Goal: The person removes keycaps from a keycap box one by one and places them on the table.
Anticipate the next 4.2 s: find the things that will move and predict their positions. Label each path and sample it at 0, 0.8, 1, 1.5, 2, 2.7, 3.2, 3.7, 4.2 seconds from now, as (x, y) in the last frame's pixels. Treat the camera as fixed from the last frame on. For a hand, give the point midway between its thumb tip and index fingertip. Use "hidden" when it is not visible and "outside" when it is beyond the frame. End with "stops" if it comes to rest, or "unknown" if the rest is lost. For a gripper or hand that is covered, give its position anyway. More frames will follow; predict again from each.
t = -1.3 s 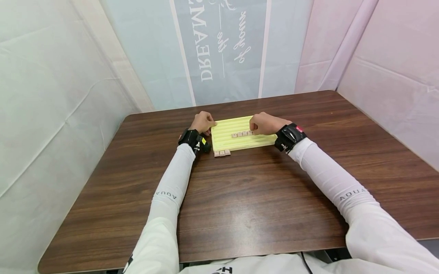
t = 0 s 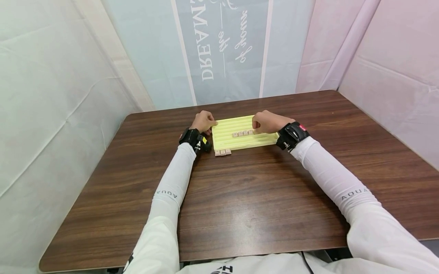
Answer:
pink keycap: hidden (256, 126) (256, 125) (251, 127) (249, 128) hidden hidden hidden (233, 147)
right hand: (259, 132) (258, 127) (257, 125) (253, 126) (251, 127) (242, 133) (237, 139) (236, 145) (236, 147)

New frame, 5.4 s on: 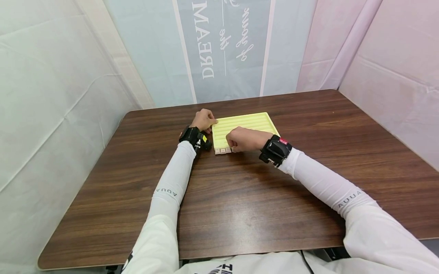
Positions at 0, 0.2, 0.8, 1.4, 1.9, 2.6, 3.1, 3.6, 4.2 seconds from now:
right hand: (237, 149) (238, 148) (237, 149) (236, 148) (235, 148) (236, 140) (240, 133) (244, 129) (248, 127)

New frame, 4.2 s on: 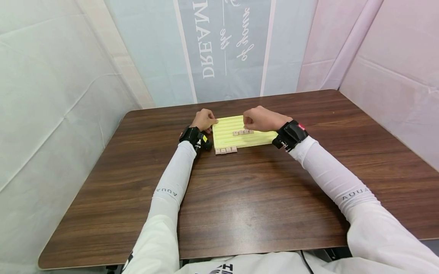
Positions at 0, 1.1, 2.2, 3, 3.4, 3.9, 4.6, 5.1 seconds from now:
right hand: (248, 127) (250, 129) (255, 129) (257, 130) (257, 130) (253, 132) (253, 128) (250, 124)

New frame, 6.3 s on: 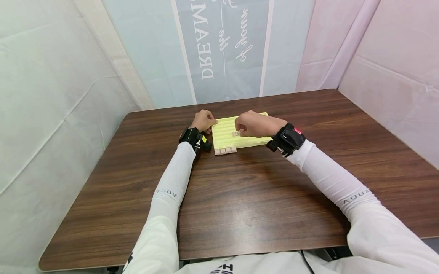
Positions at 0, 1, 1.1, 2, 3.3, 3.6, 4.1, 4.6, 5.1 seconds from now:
pink keycap: (242, 133) (238, 145) (239, 145) stops
right hand: (243, 134) (239, 145) (240, 145) (242, 147) (240, 148) (239, 148) (239, 147) (237, 141) (239, 134)

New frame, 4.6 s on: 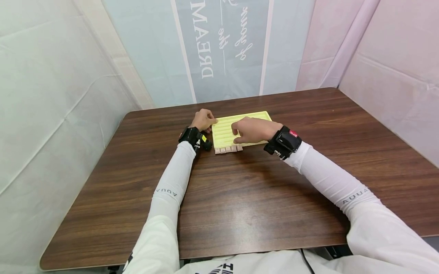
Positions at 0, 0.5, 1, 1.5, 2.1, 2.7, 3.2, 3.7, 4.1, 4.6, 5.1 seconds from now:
right hand: (237, 140) (239, 133) (244, 126) (246, 125) (245, 129) (249, 131) stops

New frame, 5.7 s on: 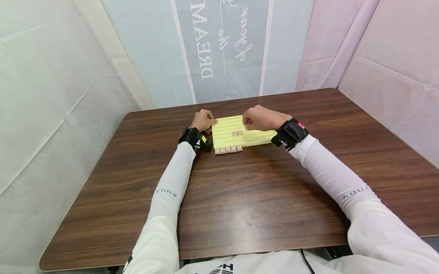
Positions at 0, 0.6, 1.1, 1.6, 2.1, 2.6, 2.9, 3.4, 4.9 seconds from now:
pink keycap: (248, 127) (245, 131) (245, 136) (245, 143) (245, 147) stops
right hand: (249, 128) (247, 131) (246, 136) (248, 142) (246, 147) stops

